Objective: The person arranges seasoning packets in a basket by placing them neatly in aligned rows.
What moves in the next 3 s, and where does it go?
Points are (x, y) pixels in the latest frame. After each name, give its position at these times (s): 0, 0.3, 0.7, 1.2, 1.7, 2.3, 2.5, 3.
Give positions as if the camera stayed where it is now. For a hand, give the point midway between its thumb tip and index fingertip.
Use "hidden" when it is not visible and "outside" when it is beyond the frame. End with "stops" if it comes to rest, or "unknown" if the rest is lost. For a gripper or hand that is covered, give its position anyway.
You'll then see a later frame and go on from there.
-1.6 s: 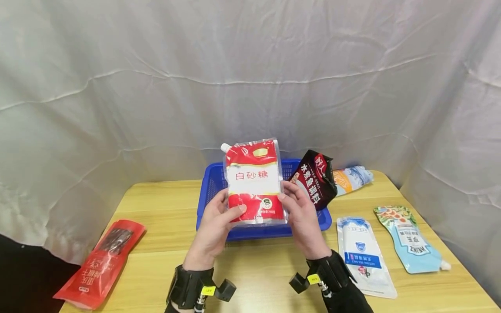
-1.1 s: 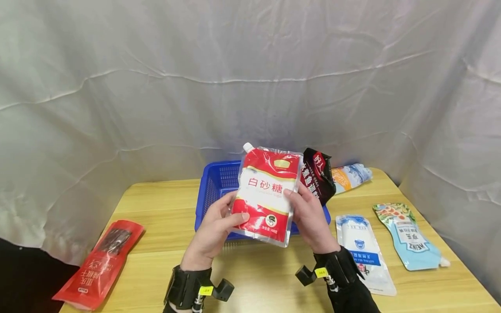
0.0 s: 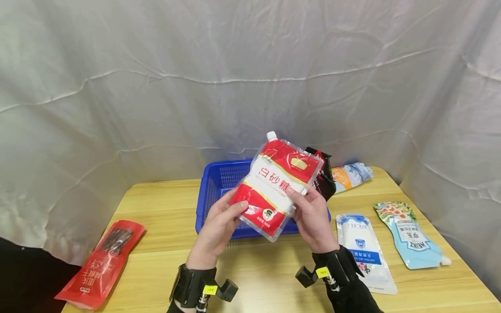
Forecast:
red and white spouted sugar pouch: (276, 187) (278, 182) (273, 185) (264, 189) (258, 194) (261, 205) (260, 205) (264, 199)
left hand: (247, 195) (250, 195) (243, 193) (231, 190) (223, 188) (229, 194) stops
right hand: (292, 183) (294, 182) (287, 186) (287, 186) (293, 187) (285, 200) (285, 199) (284, 193)

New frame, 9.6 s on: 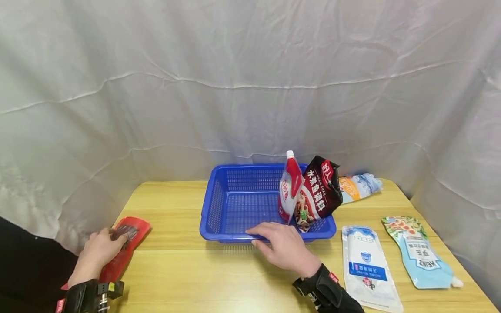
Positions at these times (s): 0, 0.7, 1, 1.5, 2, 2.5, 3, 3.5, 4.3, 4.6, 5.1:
red dried chili packet: (115, 258) (121, 256) (133, 250) (154, 228) (174, 215) (198, 216) (221, 219) (239, 223) (251, 223) (254, 224) (262, 236)
left hand: (121, 234) (130, 236) (133, 225) (148, 204) (170, 189) (200, 188) (225, 191) (240, 196) (246, 197) (242, 192) (247, 202)
right hand: (250, 238) (250, 238) (250, 238) (251, 237) (250, 238) (250, 238) (253, 233) (259, 219) (262, 217) (265, 218) (271, 228)

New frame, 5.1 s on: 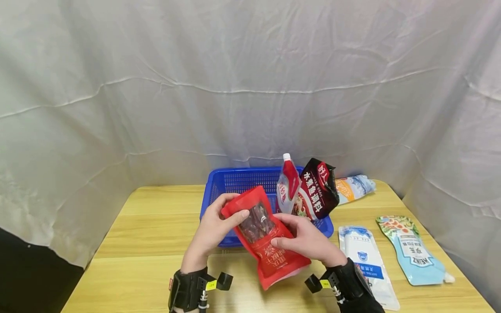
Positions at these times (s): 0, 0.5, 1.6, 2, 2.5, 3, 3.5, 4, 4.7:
red dried chili packet: (265, 237) (260, 233) (254, 207) (257, 207) (262, 213) (262, 210) (265, 204) (274, 202) (275, 197)
left hand: (247, 204) (240, 202) (220, 191) (222, 193) (233, 205) (233, 203) (235, 201) (242, 201) (233, 196)
right hand: (271, 229) (270, 224) (274, 210) (278, 209) (288, 208) (292, 202) (300, 195) (297, 196) (293, 195)

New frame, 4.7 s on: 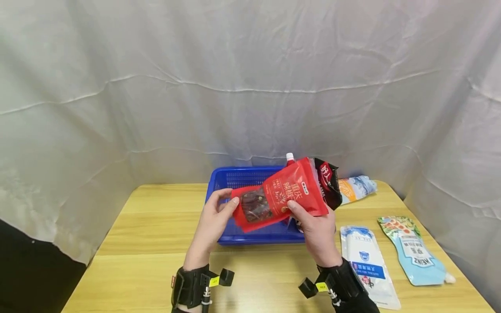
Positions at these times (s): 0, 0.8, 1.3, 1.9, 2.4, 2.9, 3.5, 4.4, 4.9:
red dried chili packet: (279, 197) (262, 195) (262, 196) (263, 194) (264, 197) stops
left hand: (236, 195) (207, 199) (209, 205) stops
right hand: (296, 194) (274, 191) (273, 189) (273, 187) (275, 186) (283, 186) (343, 190) (376, 238) (371, 242)

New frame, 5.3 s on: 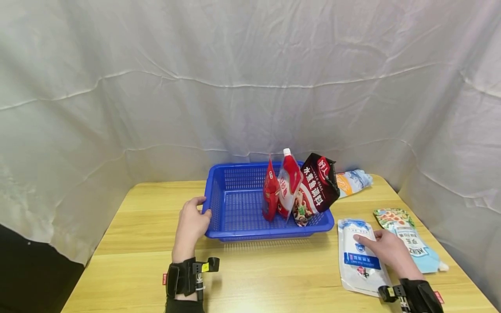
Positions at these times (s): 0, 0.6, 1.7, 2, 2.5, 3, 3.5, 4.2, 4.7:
white and blue salt packet: (362, 256) (362, 258) (369, 247) (357, 242) (317, 233) (288, 223) (270, 212) (271, 212) (264, 217)
left hand: (208, 203) (208, 204) (208, 204) (208, 203) (208, 204) (209, 204) (208, 203) (243, 199) (255, 207)
right hand: (367, 236) (369, 235) (385, 218) (371, 213) (332, 204) (304, 198) (287, 193) (287, 194) (280, 199)

